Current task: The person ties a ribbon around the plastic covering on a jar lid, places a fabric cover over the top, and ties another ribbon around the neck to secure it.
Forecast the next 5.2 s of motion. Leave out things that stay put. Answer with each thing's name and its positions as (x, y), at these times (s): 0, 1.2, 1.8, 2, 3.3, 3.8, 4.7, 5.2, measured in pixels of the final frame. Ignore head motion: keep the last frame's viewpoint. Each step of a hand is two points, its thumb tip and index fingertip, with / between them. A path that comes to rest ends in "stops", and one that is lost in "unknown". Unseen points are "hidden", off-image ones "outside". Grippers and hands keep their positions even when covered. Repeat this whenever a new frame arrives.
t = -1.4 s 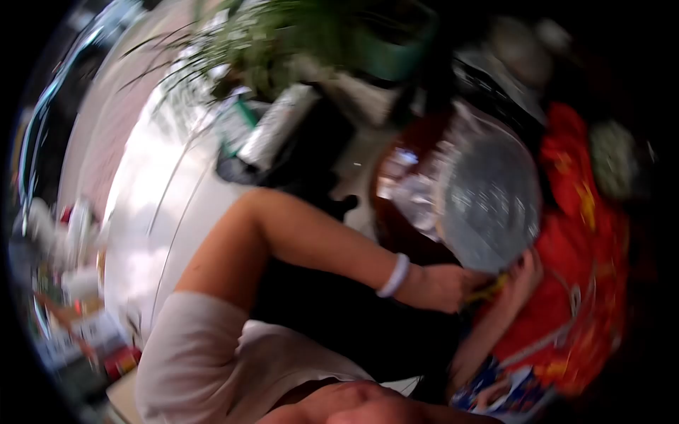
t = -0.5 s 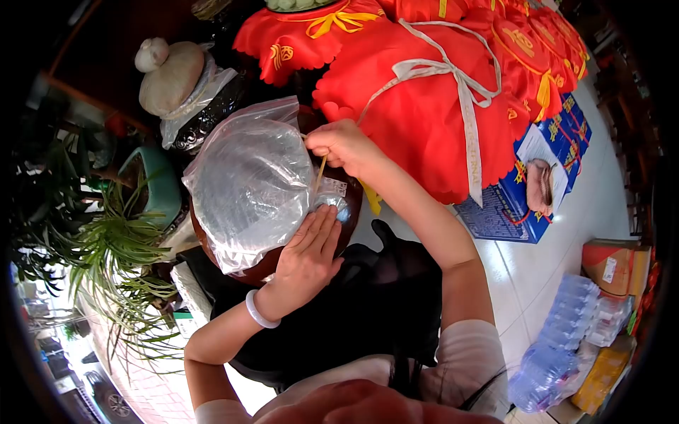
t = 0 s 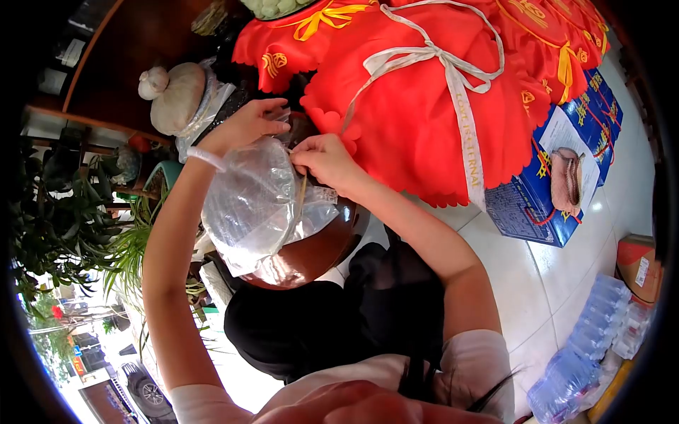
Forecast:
red fabric cover with gold character: (419, 101) (419, 101) (419, 101) (419, 101) hidden (170, 118) (183, 201) (255, 200)
white ribbon: (437, 55) (437, 55) (437, 55) (434, 52) hidden outside (433, 111) (441, 201)
yellow ribbon: (303, 189) hidden (314, 156) (292, 106) stops
left hand: (285, 126)/(289, 107) (244, 103)/(244, 101) (225, 148)/(227, 151) (218, 130)/(219, 129) (301, 235)/(267, 114) unknown
right hand: (294, 159)/(293, 166) (294, 159)/(294, 158) (297, 162)/(298, 149) (403, 59)/(416, 38) unknown

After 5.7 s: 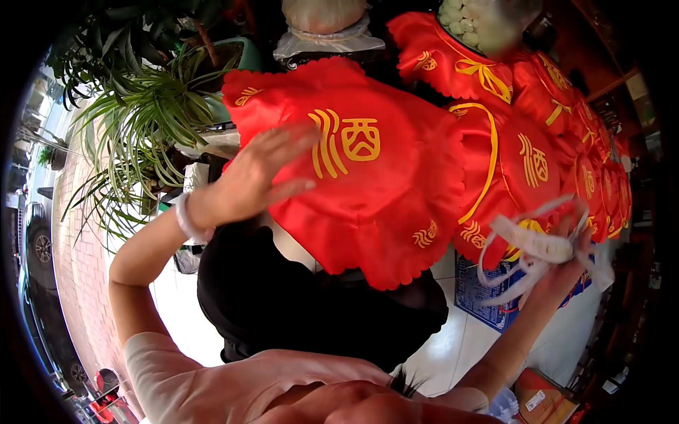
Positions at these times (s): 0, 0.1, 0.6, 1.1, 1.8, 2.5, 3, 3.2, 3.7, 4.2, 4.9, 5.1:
red fabric cover with gold character: (350, 159) (351, 161) (337, 176) (336, 175) (339, 179) (349, 157) stops
white ribbon: (546, 246) (552, 206) (419, 81) (418, 83) (414, 123) (371, 242) (366, 259) (346, 299) (365, 162) (352, 169) (353, 182) (353, 184)
left hand: (312, 189)/(317, 141) (326, 163)/(328, 112) (344, 152)/(339, 100) (357, 150)/(355, 99) (343, 141)/(347, 100) (343, 139)/(341, 121) (290, 190)/(295, 189) (251, 173)/(262, 170) (295, 102)/(304, 96) (279, 156)/(287, 141) (287, 171)/(288, 163) (288, 173)/(289, 165)
right hand: (583, 225)/(572, 197) (581, 167)/(567, 125) (417, 89)/(418, 96) (424, 92)/(425, 93) (403, 103)/(395, 77) (427, 143)/(433, 136) (464, 233)/(460, 229) (469, 222)/(464, 210) (408, 108)/(400, 99) (421, 162)/(416, 143) (415, 176)/(416, 173) (414, 180)/(418, 179)

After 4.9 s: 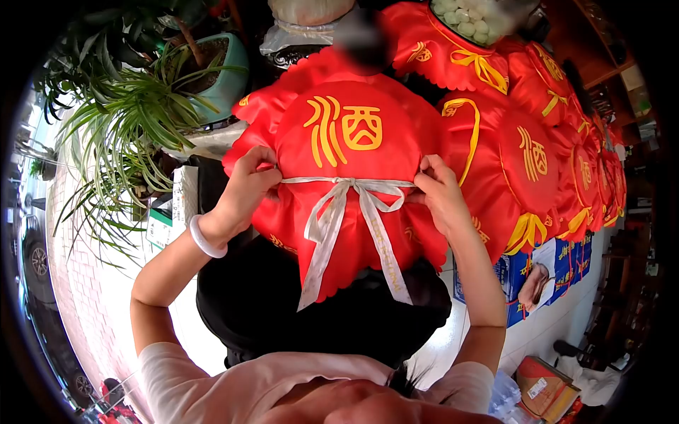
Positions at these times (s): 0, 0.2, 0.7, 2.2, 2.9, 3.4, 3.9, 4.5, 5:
red fabric cover with gold character: (345, 154) (345, 154) (345, 154) (530, 163) (515, 168) stops
white ribbon: (350, 183) (350, 184) (366, 168) (592, 205) (396, 193) (392, 163) (381, 183) (369, 205) (374, 201)
left hand: (279, 174)/(280, 165) (280, 175)/(281, 166) (272, 166)/(263, 145) (325, 182)/(316, 129) (274, 108)/(286, 111) (282, 106)/(293, 97) (273, 140)/(281, 125) (278, 168)/(282, 155) (310, 196)/(338, 178)
right hand: (414, 174)/(416, 171) (413, 177)/(417, 176) (438, 143)/(442, 132) (568, 142)/(576, 132) (446, 118)/(436, 103) (419, 151)/(410, 133) (415, 187)/(415, 169) (383, 218)/(389, 204) (393, 227)/(400, 212)

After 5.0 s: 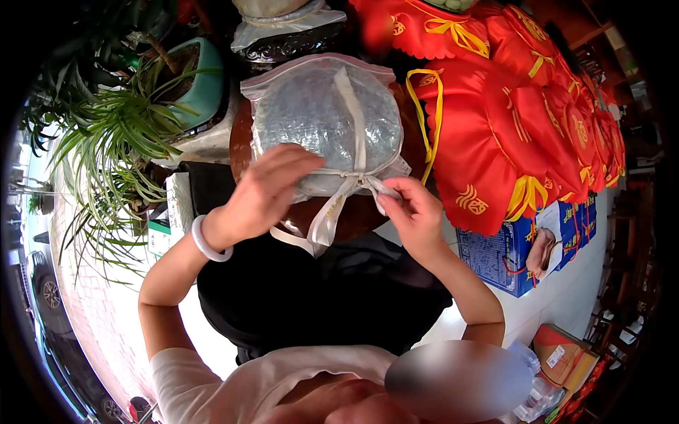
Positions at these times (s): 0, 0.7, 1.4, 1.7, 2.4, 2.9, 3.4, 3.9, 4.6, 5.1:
white ribbon: (356, 178) (351, 172) (361, 192) (354, 199) (373, 177) (336, 206) (322, 198) (328, 194) (370, 190) (393, 173)
left hand: (290, 181)/(315, 159) (339, 170)/(344, 173) (343, 193)/(347, 188) (343, 196)/(346, 193) (346, 193)/(339, 191) (292, 224)/(298, 210) (273, 206)/(279, 196) (258, 207)/(264, 199) (280, 183)/(271, 206) (260, 180)/(257, 202)
right hand: (381, 203)/(387, 187) (357, 181)/(357, 173) (451, 250)/(454, 247) (366, 204)/(363, 181) (404, 167)/(402, 157) (374, 206)/(370, 198) (369, 200)/(374, 192) (405, 190)/(406, 189) (401, 167)/(393, 180) (403, 164)/(404, 177)

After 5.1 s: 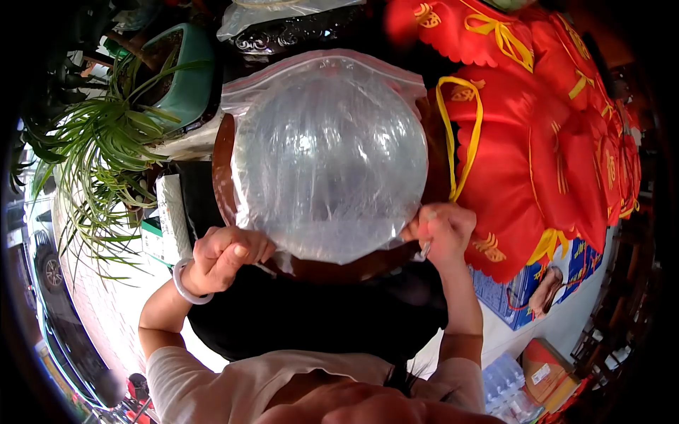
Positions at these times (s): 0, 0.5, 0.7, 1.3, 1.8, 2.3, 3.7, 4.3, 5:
white ribbon: (408, 242) (263, 185) (396, 246) (271, 291) (351, 262) (370, 244) (374, 251) (375, 239) (368, 269)
left hand: (238, 249)/(239, 265) (245, 239)/(251, 254) (241, 234)/(246, 255) (258, 246)/(261, 262) (269, 254)/(265, 242) (287, 257)/(272, 244) (282, 250)/(268, 260) (275, 254)/(265, 261) (279, 267)/(284, 265)
right hand: (422, 219)/(421, 233) (429, 200)/(427, 220) (415, 191)/(417, 213) (443, 200)/(448, 225) (398, 252)/(404, 241) (406, 253)/(414, 251) (379, 273)/(401, 275) (421, 233)/(421, 244) (363, 272)/(360, 265)

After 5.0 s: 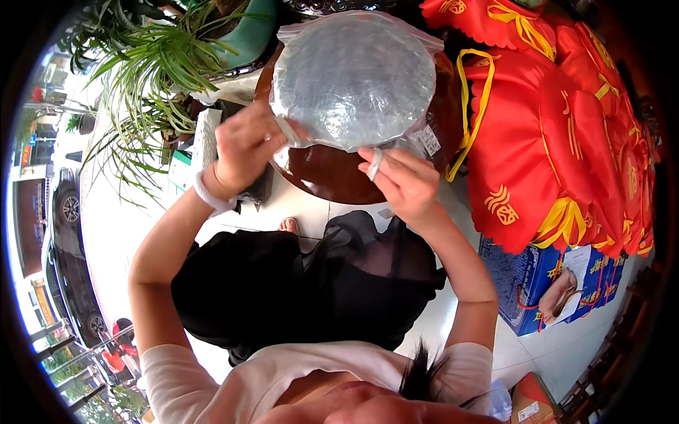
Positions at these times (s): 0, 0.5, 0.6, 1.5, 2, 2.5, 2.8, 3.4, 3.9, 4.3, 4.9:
white ribbon: (371, 159) (338, 170) (339, 170) (345, 153) (340, 153) (346, 154) (339, 154) stops
left hand: (291, 137)/(296, 133) (333, 185)/(336, 173) (334, 185)/(339, 171) (306, 150)/(303, 146) (294, 160)/(303, 160) (292, 145)/(290, 154) (283, 139)/(281, 138) (280, 184)/(274, 179) (284, 192)/(277, 192) (292, 222)/(292, 220) (279, 151)/(283, 147)
right hand: (367, 169)/(364, 151) (344, 174)/(339, 165) (346, 173)/(343, 165) (393, 162)/(395, 156) (386, 164)/(379, 162) (381, 166)/(393, 164) (402, 158)/(418, 156) (355, 170)/(347, 160) (353, 157)/(340, 148) (362, 163)/(353, 152) (393, 171)/(402, 159)

